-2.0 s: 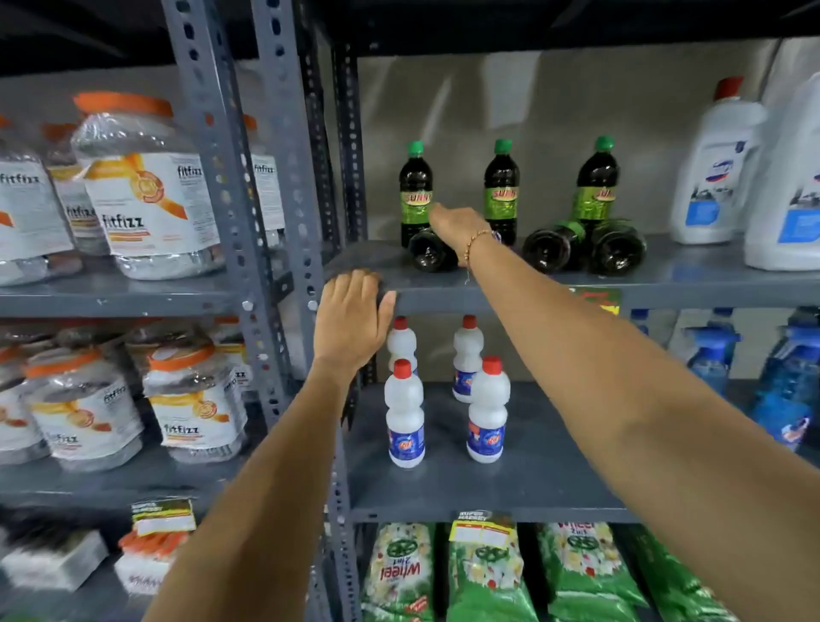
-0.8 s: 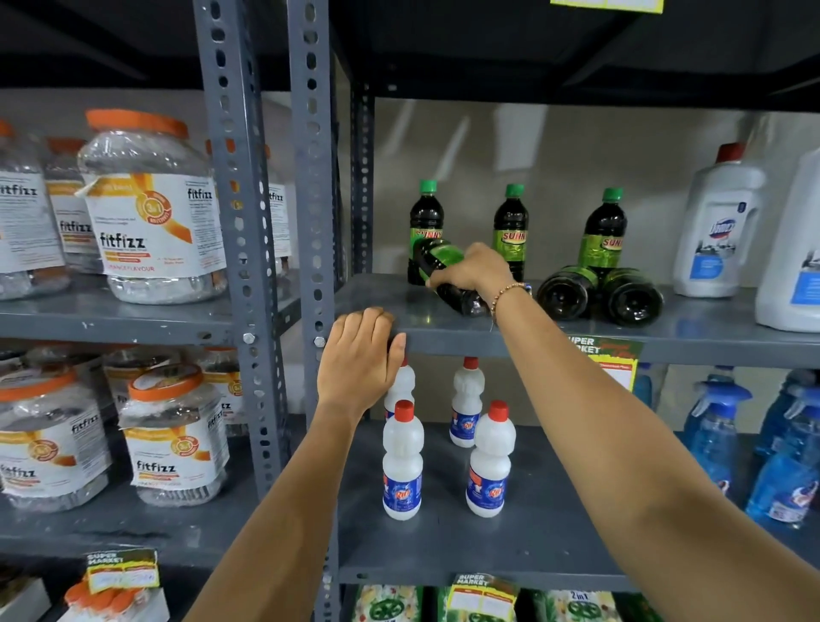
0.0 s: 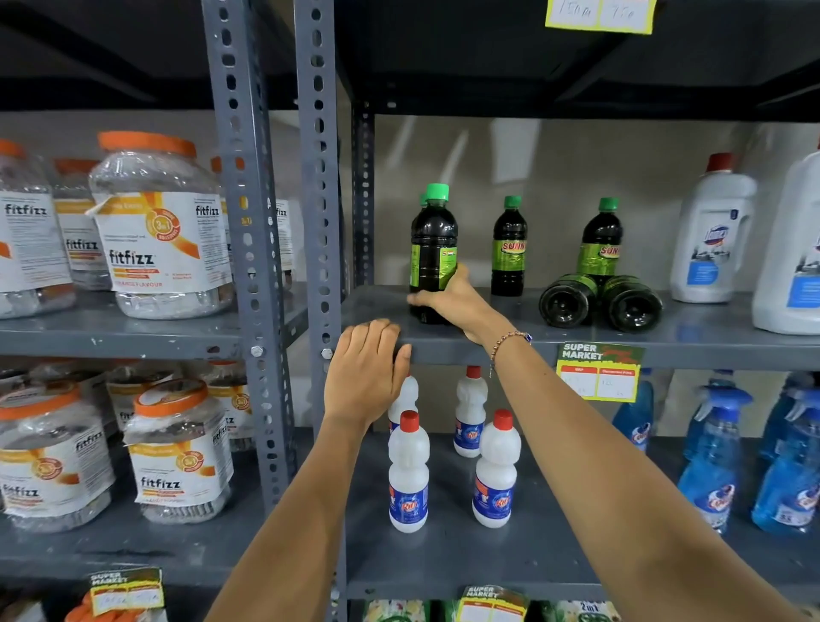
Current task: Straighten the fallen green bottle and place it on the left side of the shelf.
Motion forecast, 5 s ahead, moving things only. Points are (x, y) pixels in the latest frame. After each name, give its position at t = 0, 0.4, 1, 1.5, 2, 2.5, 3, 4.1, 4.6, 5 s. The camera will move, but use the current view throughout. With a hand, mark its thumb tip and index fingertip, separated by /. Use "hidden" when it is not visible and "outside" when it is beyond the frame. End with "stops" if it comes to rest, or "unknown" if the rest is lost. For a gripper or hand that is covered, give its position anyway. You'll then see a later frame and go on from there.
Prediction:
left hand: (404, 338)/(388, 332) (401, 342)/(388, 332) (402, 341)/(388, 333) (402, 342)/(388, 333) (403, 341)/(389, 333) (410, 316)/(397, 304) (432, 311)/(425, 286) (438, 322)/(419, 292) (439, 323)/(407, 285) (517, 322)/(506, 330)
right hand: (409, 297)/(441, 272) (415, 308)/(450, 274) (417, 308)/(458, 270) (410, 312)/(447, 281) (406, 315)/(418, 295) (420, 307)/(427, 290) (439, 311)/(443, 288) (446, 316)/(450, 293) (450, 306)/(448, 293) (559, 252)/(571, 263)

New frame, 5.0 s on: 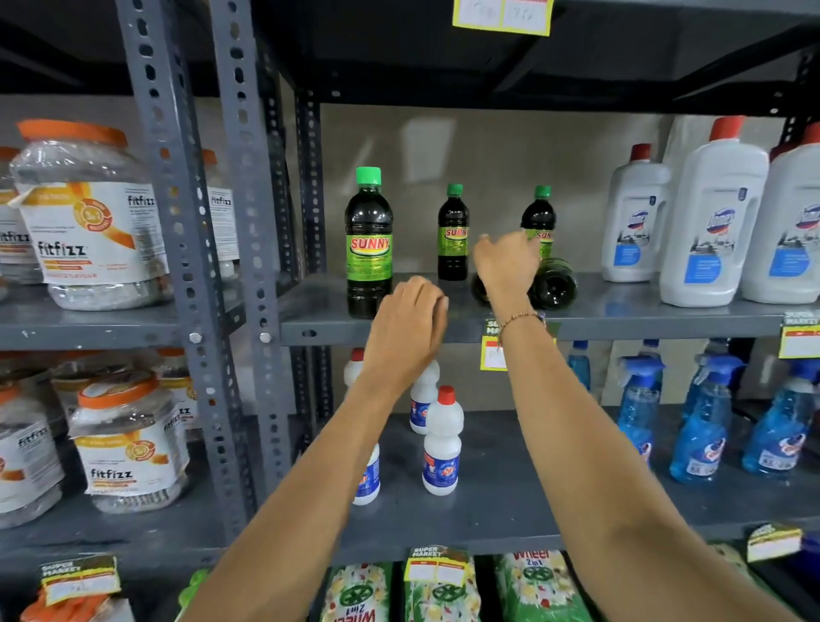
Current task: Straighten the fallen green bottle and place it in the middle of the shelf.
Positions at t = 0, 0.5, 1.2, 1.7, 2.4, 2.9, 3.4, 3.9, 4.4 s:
dark Sunny bottle with green cap: (486, 287) (494, 285) (477, 242) (473, 242) (478, 243) (479, 243) (479, 243) (481, 245) (495, 247)
left hand: (440, 302)/(434, 310) (438, 322)/(424, 319) (436, 319)/(425, 312) (436, 320)/(427, 314) (437, 320)/(426, 314) (439, 321)/(429, 316) (473, 289)/(441, 265) (486, 295)/(467, 279) (501, 301)/(471, 278)
right hand: (486, 238)/(499, 247) (460, 268)/(486, 271) (455, 286)/(470, 266) (461, 290)/(481, 266) (455, 288)/(488, 260) (450, 287)/(484, 260) (479, 287)/(479, 270) (489, 286)/(483, 274) (503, 293)/(498, 276)

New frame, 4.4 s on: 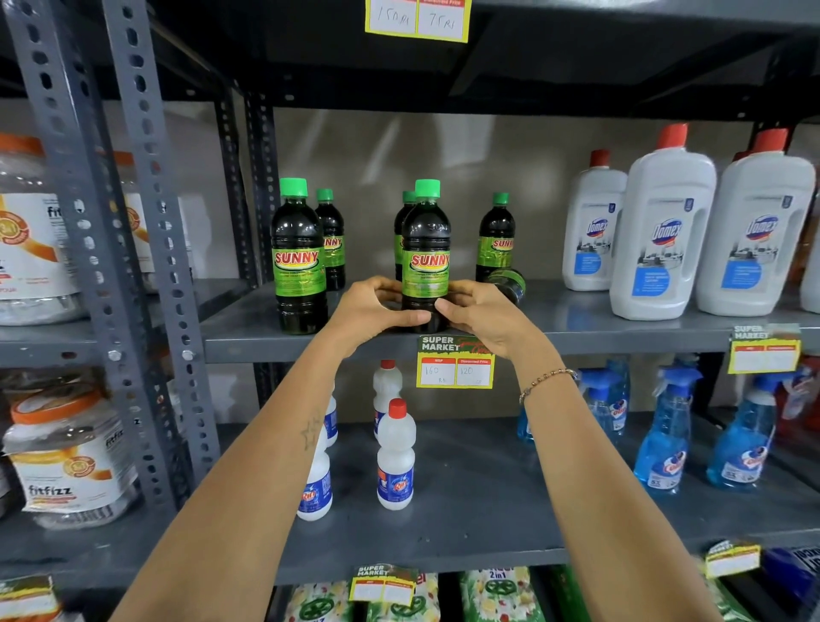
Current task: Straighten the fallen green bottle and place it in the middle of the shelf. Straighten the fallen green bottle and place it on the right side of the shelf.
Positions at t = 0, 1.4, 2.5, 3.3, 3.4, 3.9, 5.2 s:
dark Sunny bottle with green cap: (505, 286) (543, 297) (548, 256) stops
left hand: (430, 317)/(407, 292) (518, 332)/(497, 333) (519, 331)/(501, 328) (519, 330)/(500, 331) (519, 330)/(501, 330) (519, 330)/(501, 330) (528, 311)/(510, 289)
right hand: (437, 307)/(437, 289) (518, 274)/(525, 285) (534, 303)/(540, 277) (537, 311)/(556, 269) (534, 310)/(558, 268) (536, 317)/(537, 279) (543, 310)/(533, 292)

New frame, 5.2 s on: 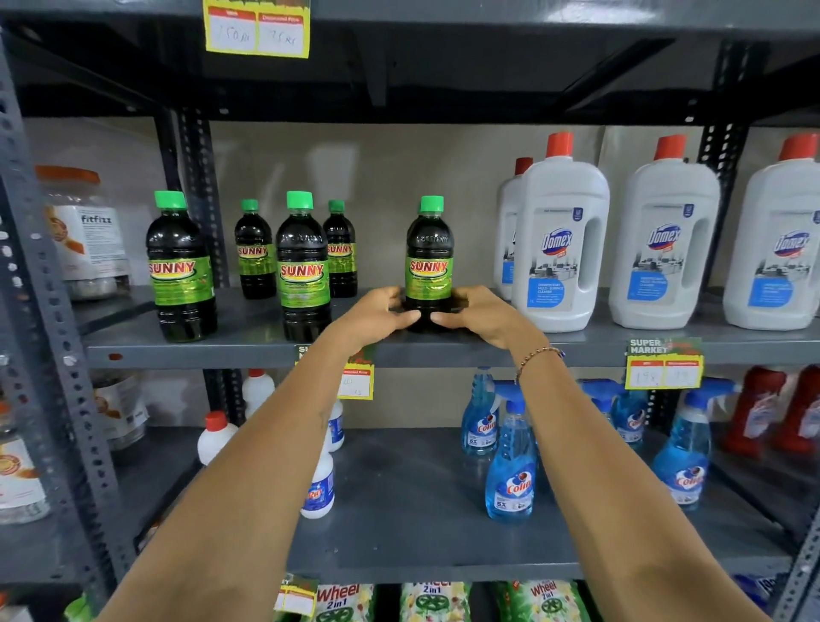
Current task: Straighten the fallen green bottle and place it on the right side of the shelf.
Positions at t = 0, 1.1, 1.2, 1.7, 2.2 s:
right hand: (430, 320)/(430, 302) (437, 327)/(433, 309) (437, 327)/(432, 309) (437, 327)/(429, 309) (443, 331)/(434, 309)

